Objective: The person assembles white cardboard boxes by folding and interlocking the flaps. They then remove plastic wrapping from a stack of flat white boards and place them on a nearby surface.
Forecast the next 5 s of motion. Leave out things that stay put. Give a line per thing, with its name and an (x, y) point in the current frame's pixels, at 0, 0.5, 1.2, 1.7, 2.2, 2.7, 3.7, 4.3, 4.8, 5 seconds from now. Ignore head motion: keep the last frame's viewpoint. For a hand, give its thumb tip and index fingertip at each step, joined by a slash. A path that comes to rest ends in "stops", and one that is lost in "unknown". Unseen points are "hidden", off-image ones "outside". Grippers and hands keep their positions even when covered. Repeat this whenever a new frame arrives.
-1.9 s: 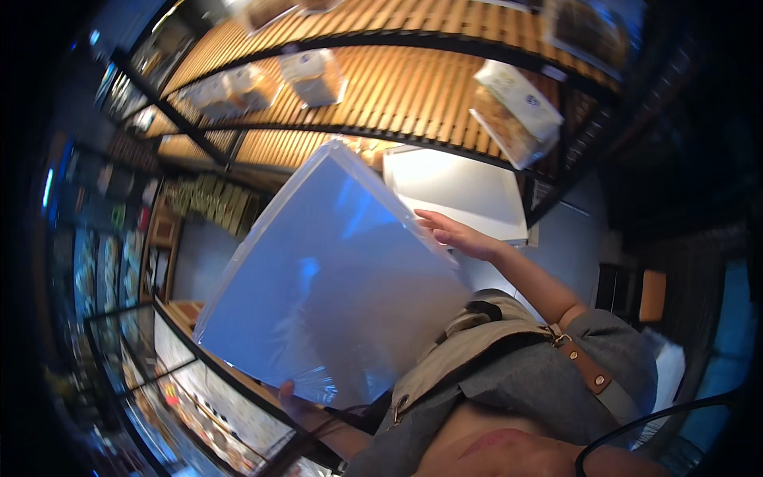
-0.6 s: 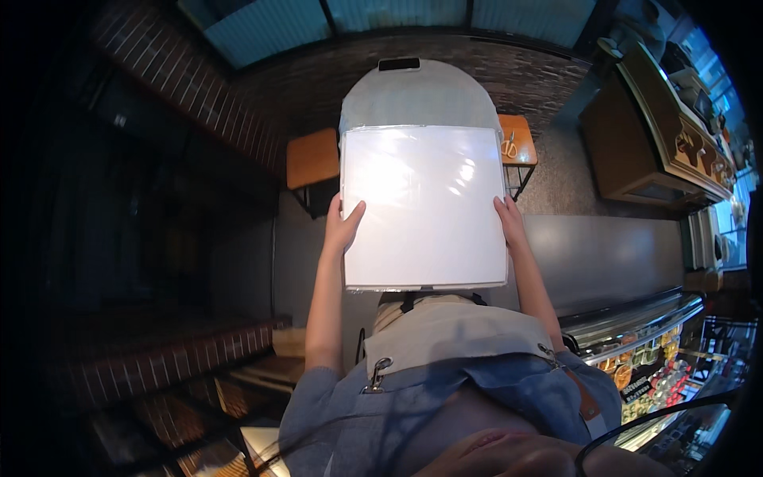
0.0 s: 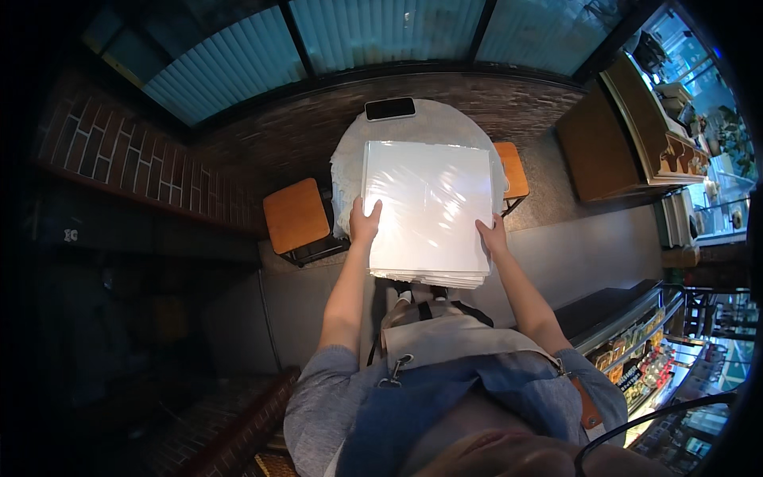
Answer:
flat white square board: (428, 206) (429, 195) (462, 190) (480, 181) (486, 183) (483, 189) (453, 175) (436, 148) (425, 162) (427, 162)
clear plastic wrapper: (428, 206) (429, 195) (462, 190) (480, 181) (486, 183) (483, 189) (453, 175) (436, 148) (425, 162) (427, 162)
left hand: (378, 202)/(360, 196) (379, 216)/(345, 203) (342, 199)/(341, 176) (372, 229)/(377, 207) (390, 209)/(383, 204) (398, 203)/(392, 202) (316, 142)/(329, 158) (370, 167)/(342, 174) (343, 169)/(335, 173) (338, 169)/(335, 174)
right hand: (476, 221)/(488, 214) (489, 198)/(496, 187) (545, 193)/(542, 171) (557, 183)/(552, 161) (556, 189)/(552, 166) (547, 188)/(545, 171) (524, 181)/(519, 165) (505, 175)/(499, 163) (497, 186)/(492, 176) (496, 186)/(491, 175)

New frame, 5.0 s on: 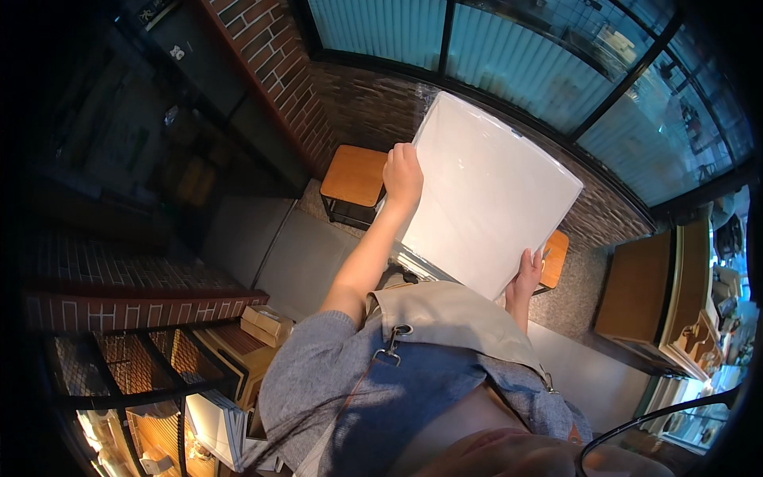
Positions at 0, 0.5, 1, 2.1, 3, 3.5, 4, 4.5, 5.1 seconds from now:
flat white square board: (486, 193) (487, 197) (499, 197) (488, 197) (473, 189) (385, 172) (391, 194) (401, 192) (421, 194)
clear plastic wrapper: (486, 193) (483, 197) (494, 197) (496, 202) (494, 206) (594, 228) (582, 283) (551, 303) hidden
left hand: (416, 152)/(412, 154) (400, 153)/(398, 166) (397, 170)/(395, 175) (410, 189)/(426, 192) (396, 183)/(404, 181) (308, 196)/(316, 191) (314, 214)/(321, 206) (323, 207)/(332, 199) (351, 199)/(356, 195)
right hand: (529, 251)/(531, 241) (542, 252)/(541, 243) (554, 255)/(552, 247) (563, 245)/(554, 240) (574, 223)/(567, 221) (608, 307)/(601, 295) (557, 323)/(563, 326) (535, 289)/(546, 297) (513, 269)/(522, 275)

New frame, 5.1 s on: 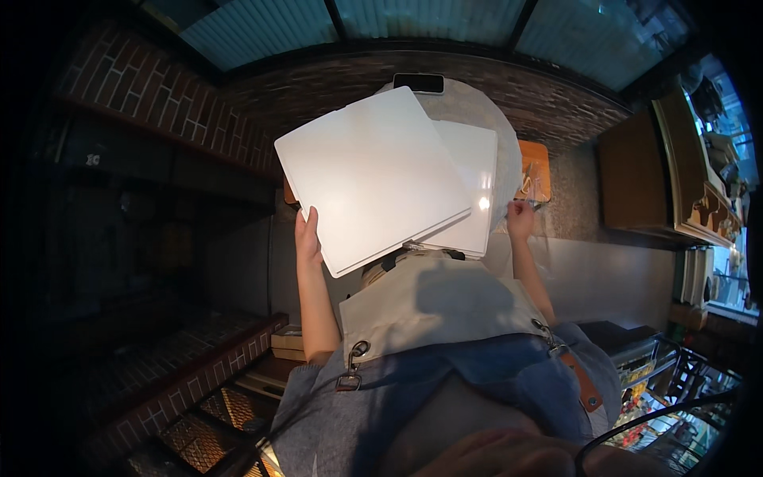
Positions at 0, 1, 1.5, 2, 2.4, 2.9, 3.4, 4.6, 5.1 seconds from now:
flat white square board: (372, 176) (400, 186) (368, 223) (368, 223) (368, 223) (368, 223) (368, 223) hidden hidden
flat white square board: (467, 185) (596, 166) (520, 151) (482, 179) (463, 171) (472, 142) (479, 130) (453, 144) (409, 167)
clear plastic wrapper: (467, 185) (596, 166) (520, 151) (482, 179) (461, 172) (470, 142) (477, 130) (459, 143) (564, 187)
left hand: (310, 208)/(314, 200) (338, 193)/(342, 188) (400, 108)/(391, 81) (373, 94)/(369, 94) (312, 85)/(328, 93) (370, 107)/(362, 115) (377, 131)/(368, 139) (366, 142)/(374, 141) (322, 159)/(327, 158)
right hand: (500, 203)/(512, 204) (620, 233)/(615, 231) (582, 216)/(583, 206) (565, 202)/(564, 191) (547, 182)/(543, 174) (547, 183)/(544, 175) (543, 180)/(538, 175) (552, 181)/(543, 175) (600, 246)/(596, 247)

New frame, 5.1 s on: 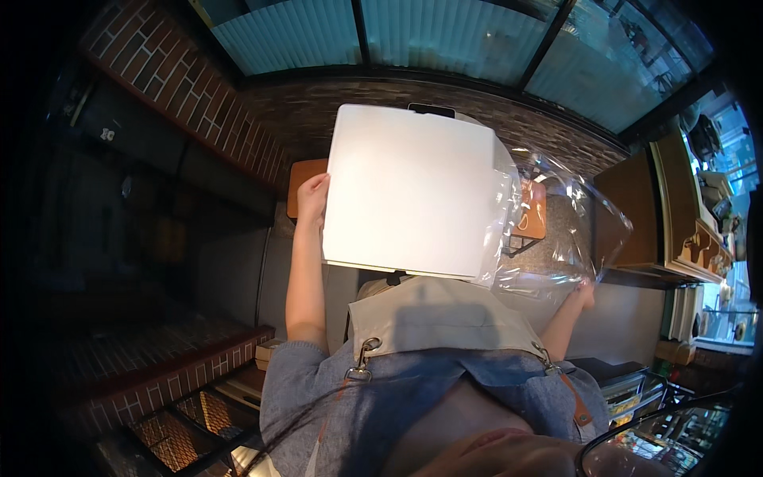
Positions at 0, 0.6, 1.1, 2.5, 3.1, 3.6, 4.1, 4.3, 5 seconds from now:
flat white square board: hidden (467, 209) (404, 204) (388, 240) stops
flat white square board: (412, 191) (403, 206) (391, 211) hidden hidden hidden hidden hidden hidden
flat white square board: hidden (482, 227) (482, 227) (526, 196) (519, 207) (523, 215) (516, 213) (514, 213) (516, 219)
clear plastic wrapper: (553, 222) (556, 292) hidden hidden hidden hidden hidden hidden hidden
clear plastic wrapper: hidden (482, 227) (482, 227) (526, 196) (519, 207) (523, 215) (516, 213) (514, 213) (516, 219)
left hand: (329, 176)/(333, 176) (358, 204)/(351, 211) (337, 204)/(338, 204) (390, 118)/(400, 105) (399, 151)/(400, 142) (410, 168)/(402, 165) (419, 163)/(405, 163) (424, 176)/(408, 177) (403, 207)/(393, 184)
right hand: (585, 281)/(581, 281) (562, 349)/(563, 346) (505, 306)/(506, 309) (589, 257)/(592, 244) (587, 259)/(590, 242) (586, 251)/(587, 236) (578, 246)/(578, 231) (573, 239)/(573, 225) (578, 254)/(580, 235)

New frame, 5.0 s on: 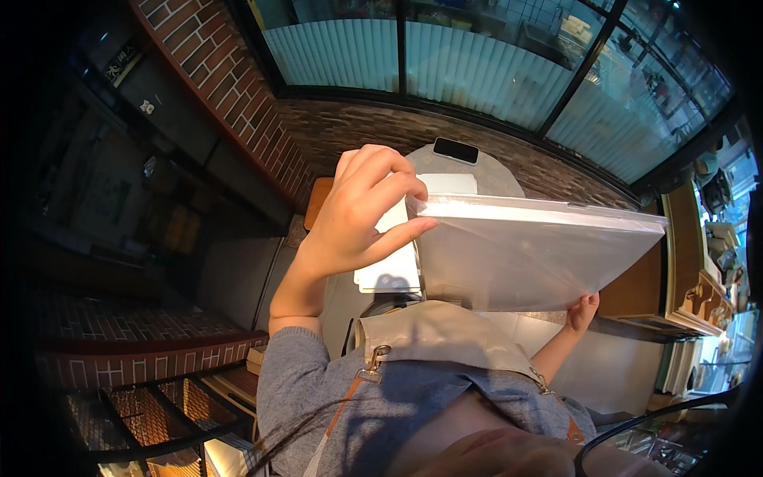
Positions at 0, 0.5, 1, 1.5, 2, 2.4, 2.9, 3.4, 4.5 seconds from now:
flat white square board: (525, 248) (522, 241) (497, 224) (512, 193) (517, 196) (521, 193) (531, 169) (511, 164) (501, 182)
clear plastic wrapper: (525, 248) (522, 241) (493, 223) (506, 192) (514, 196) (521, 193) (531, 169) (508, 164) (502, 181)
left hand: (423, 222)/(417, 199) (432, 204)/(426, 196) (399, 168)/(394, 163) (403, 137)/(394, 151) (393, 127)/(396, 136) (395, 131)/(403, 143) (428, 150)/(420, 156) (384, 136)/(385, 150) (407, 174)/(416, 173)
right hand: (584, 297)/(587, 279) (580, 287)/(583, 274) (562, 277)/(563, 266) (565, 275)/(571, 263) (572, 276)/(580, 267) (584, 268)/(587, 258) (582, 260)/(581, 254) (578, 254)/(577, 243) (577, 256)/(567, 248)

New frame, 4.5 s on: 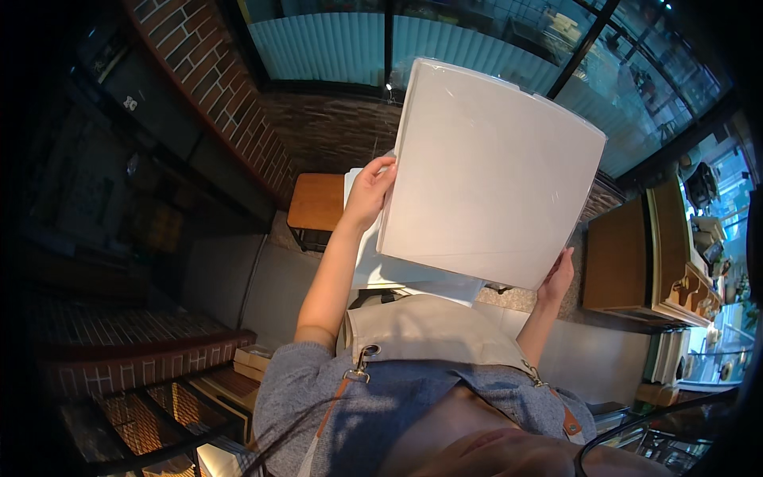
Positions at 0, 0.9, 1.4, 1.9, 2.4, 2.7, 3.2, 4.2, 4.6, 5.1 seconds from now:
flat white square board: (489, 175) (398, 229) (420, 228) (408, 228) (401, 225) (410, 222) (386, 242) stops
flat white square board: hidden (485, 254) (485, 254) (477, 257) (564, 243) (543, 203) (484, 213) (517, 175) (485, 194) (493, 185)
clear plastic wrapper: (489, 175) (560, 299) hidden hidden hidden hidden hidden hidden hidden hidden
clear plastic wrapper: hidden (485, 254) (485, 254) (477, 257) (564, 243) (543, 203) (484, 213) (517, 175) (485, 194) (488, 182)
left hand: (394, 167)/(404, 166) (323, 221)/(327, 222) (366, 244)/(365, 249) (351, 242)/(353, 244) (351, 239)/(348, 240) (375, 214)/(354, 199) (384, 155)/(387, 144) (350, 126)/(354, 118) (391, 120)/(375, 131) (363, 113)/(371, 129)
right hand: (564, 249)/(554, 241) (573, 359)/(568, 364) (515, 349)/(517, 351) (464, 280)/(466, 288) (587, 297)/(586, 294) (571, 289)/(574, 278) (549, 274)/(548, 262) (556, 261)/(557, 248) (536, 260)/(537, 248) (541, 256)/(542, 244)

